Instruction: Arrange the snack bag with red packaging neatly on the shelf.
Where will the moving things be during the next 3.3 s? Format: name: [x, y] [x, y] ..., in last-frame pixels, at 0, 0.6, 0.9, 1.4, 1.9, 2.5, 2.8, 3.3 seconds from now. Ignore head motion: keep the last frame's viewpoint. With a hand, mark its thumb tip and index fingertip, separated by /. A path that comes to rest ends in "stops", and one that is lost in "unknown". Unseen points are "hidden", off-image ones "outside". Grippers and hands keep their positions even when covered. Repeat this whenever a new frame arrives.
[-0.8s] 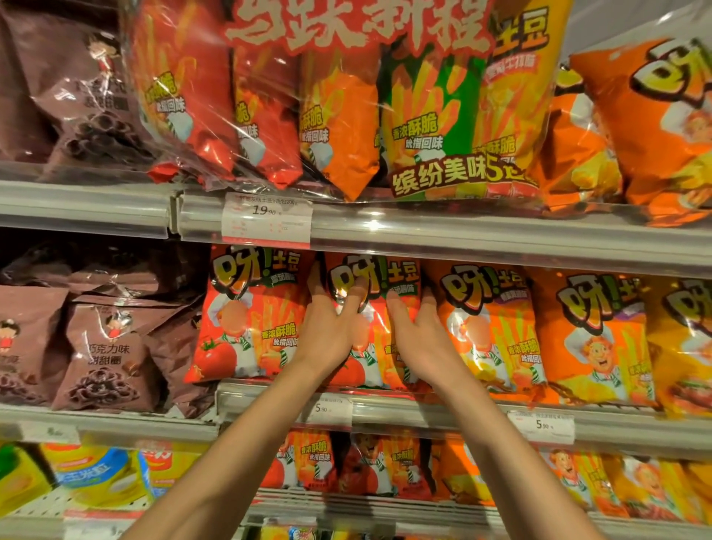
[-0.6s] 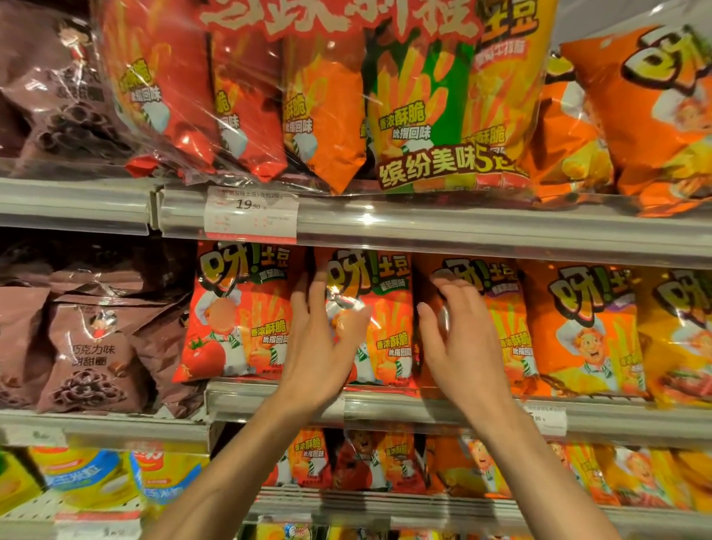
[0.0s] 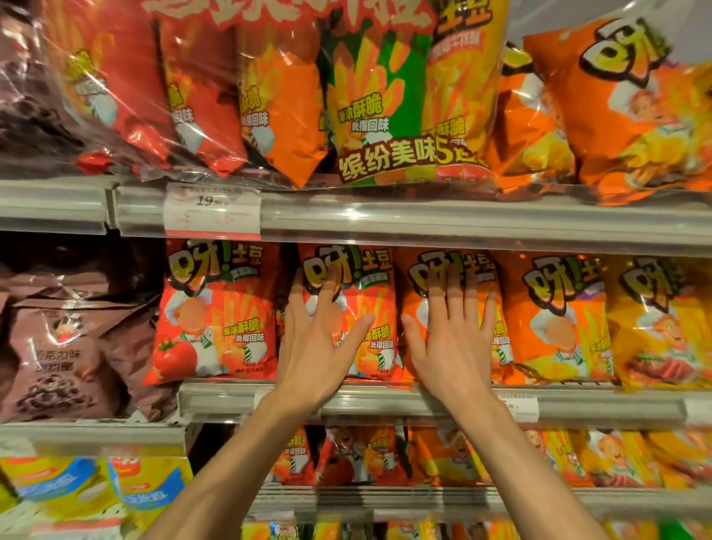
red tomato-flavor potato snack bag: [217, 311] [217, 311] [217, 311] [217, 311] [220, 311] [238, 311] [240, 311] [233, 311]
left hand: [371, 314]/[333, 268] [274, 347]/[266, 313] [210, 365]/[210, 342] [154, 356]/[152, 335] [192, 278]/[169, 263] [199, 270]/[195, 266] [196, 269]/[183, 261] [199, 288]/[197, 253]
right hand: [409, 315]/[435, 290] [369, 362]/[375, 341] [332, 403]/[331, 389] [316, 376]/[316, 364] [219, 286]/[283, 275] [240, 287]/[294, 277] [243, 287]/[295, 280] [243, 312]/[259, 297]

